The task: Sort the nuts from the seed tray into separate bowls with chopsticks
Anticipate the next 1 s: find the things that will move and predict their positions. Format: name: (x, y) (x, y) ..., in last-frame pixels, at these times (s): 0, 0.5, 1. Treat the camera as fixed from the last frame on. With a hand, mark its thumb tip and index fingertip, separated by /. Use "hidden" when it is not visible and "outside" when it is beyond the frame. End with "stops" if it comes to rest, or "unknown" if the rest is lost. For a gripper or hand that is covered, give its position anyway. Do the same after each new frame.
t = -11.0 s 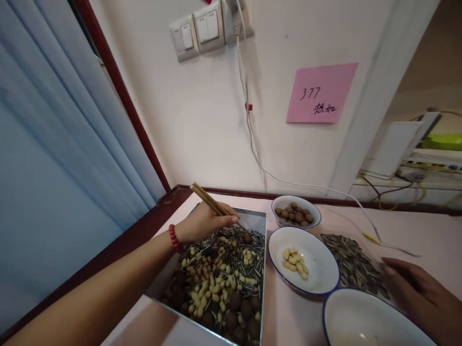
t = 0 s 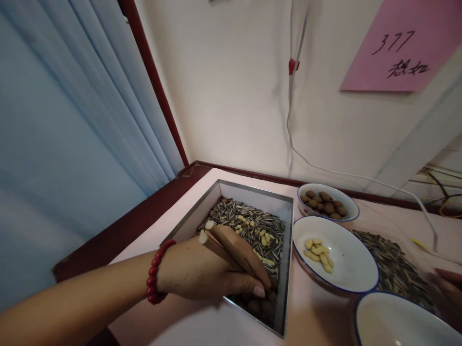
pair of wooden chopsticks: (235, 256) (235, 248) (203, 173)
left hand: (272, 299)/(288, 296) (264, 281)/(275, 282) (248, 196)/(247, 198)

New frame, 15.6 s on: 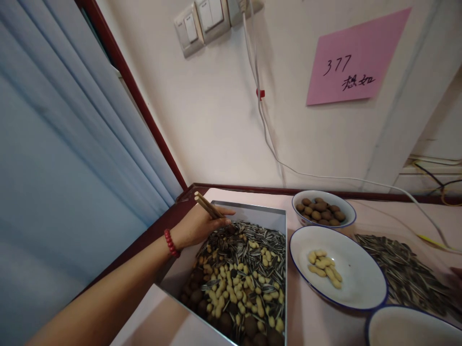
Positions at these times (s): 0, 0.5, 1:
pair of wooden chopsticks: (212, 210) (209, 213) (190, 189)
left hand: (230, 221)/(233, 213) (229, 220)/(231, 220) (225, 198)/(225, 197)

